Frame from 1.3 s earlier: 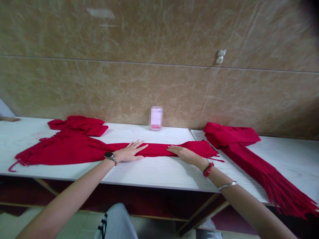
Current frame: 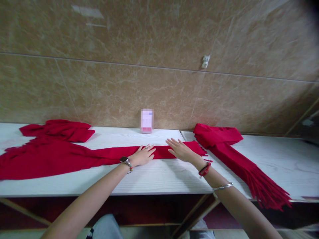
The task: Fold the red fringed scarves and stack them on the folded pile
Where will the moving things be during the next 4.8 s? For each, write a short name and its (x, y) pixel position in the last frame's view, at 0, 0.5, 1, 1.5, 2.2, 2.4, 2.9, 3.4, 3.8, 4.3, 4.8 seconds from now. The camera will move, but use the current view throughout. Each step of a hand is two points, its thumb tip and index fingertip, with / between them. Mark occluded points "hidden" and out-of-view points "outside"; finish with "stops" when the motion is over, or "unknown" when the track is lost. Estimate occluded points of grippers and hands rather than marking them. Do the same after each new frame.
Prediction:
left hand: (155, 155)/(157, 149) (165, 158)/(170, 153) (179, 156)/(182, 149) (181, 157)/(184, 150) (185, 156)/(185, 146) (186, 156)/(185, 145) (173, 155)/(171, 147) (168, 152)/(165, 145) (154, 148)/(152, 141) (138, 154)/(140, 146) (109, 154)/(116, 154)
right hand: (169, 151)/(165, 143) (179, 148)/(176, 144) (184, 148)/(181, 143) (191, 144)/(187, 138) (187, 155)/(184, 143) (187, 157)/(185, 143) (182, 152)/(178, 145) (176, 155)/(170, 149) (167, 155)/(162, 148) (153, 160)/(149, 153) (158, 155)/(151, 153)

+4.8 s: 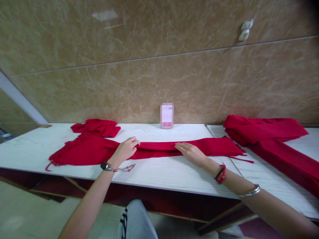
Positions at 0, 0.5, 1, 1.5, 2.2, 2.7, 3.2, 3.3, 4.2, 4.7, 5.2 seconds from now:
red fringed scarf: (145, 149) (145, 151) (146, 153) (146, 155) (142, 154) (139, 153) (139, 153) (140, 152) (138, 156) (134, 158) (133, 156)
left hand: (134, 148)/(140, 148) (135, 153)/(142, 151) (136, 160)/(145, 162) (136, 163)/(144, 164) (159, 158)/(164, 151) (163, 155)/(163, 146) (164, 155)/(164, 145) (163, 153)/(162, 144) (121, 149)/(131, 144) (101, 153)/(107, 152) unknown
right hand: (181, 150)/(173, 148) (183, 153)/(173, 149) (185, 153)/(173, 153) (183, 154)/(173, 154) (183, 160)/(175, 151) (186, 151)/(182, 147) (217, 142)/(213, 138) (196, 143)/(193, 136) (142, 162)/(140, 151) (136, 164)/(131, 158) (142, 161)/(134, 160)

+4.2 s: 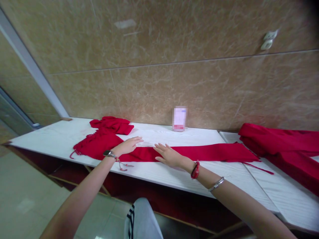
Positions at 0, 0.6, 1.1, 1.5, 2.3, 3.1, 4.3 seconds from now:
left hand: (136, 146)/(144, 142) (117, 148)/(121, 147) unknown
right hand: (155, 159)/(153, 149) (149, 161)/(144, 155) (155, 159)/(146, 157) (154, 161)/(146, 160) (153, 163)/(146, 159) (182, 154)/(176, 148) (230, 146)/(225, 140)

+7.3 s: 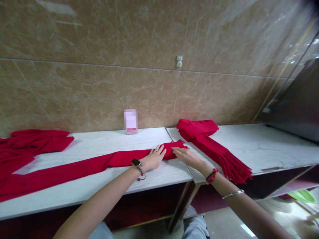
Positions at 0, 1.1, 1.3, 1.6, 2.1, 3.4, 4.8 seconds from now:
left hand: (155, 159)/(166, 150) (167, 156)/(168, 147) (167, 155)/(167, 146) (137, 150)/(139, 142) (104, 164)/(109, 155) (128, 166)/(136, 160) (153, 163)/(158, 155)
right hand: (176, 154)/(171, 153) (172, 151)/(168, 148) (173, 151)/(170, 148) (152, 150)/(150, 141) (135, 167)/(133, 157) (156, 152)/(154, 147) (165, 148)/(162, 145)

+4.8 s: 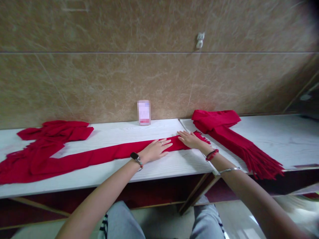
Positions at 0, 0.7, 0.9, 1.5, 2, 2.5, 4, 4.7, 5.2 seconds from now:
left hand: (169, 153)/(173, 146) (160, 154)/(163, 145) (139, 157)/(143, 147) (169, 152)/(170, 148) (168, 143)/(171, 141) (168, 144)/(169, 145) (135, 153)/(143, 147) (144, 144)/(143, 145) (144, 143)/(145, 143)
right hand: (180, 139)/(176, 136) (177, 137)/(175, 131) (158, 147)/(155, 138) (183, 148)/(174, 145) (182, 146)/(176, 143) (181, 144)/(177, 142) (163, 155)/(156, 151) (151, 152)/(151, 153) (145, 152)/(146, 154)

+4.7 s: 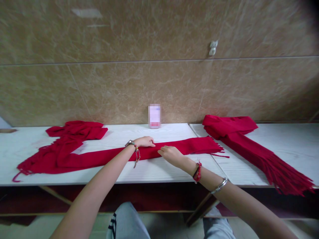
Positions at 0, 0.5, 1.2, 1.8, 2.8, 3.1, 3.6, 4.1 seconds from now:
red fringed scarf: (134, 154) (134, 153) (156, 140) (160, 144) (157, 146) (155, 149) stops
left hand: (154, 146)/(153, 147) (154, 145)/(156, 145) (191, 113)/(193, 112) (208, 144)/(206, 132) (181, 142)/(198, 136) (183, 149)/(198, 144) (181, 149)/(200, 146) (202, 143)/(201, 136)
right hand: (162, 155)/(161, 156) (155, 154)/(156, 156) (201, 123)/(197, 124) (219, 143)/(209, 138) (222, 139)/(210, 131) (220, 146)/(208, 138) (219, 147)/(208, 141) (204, 139)/(198, 134)

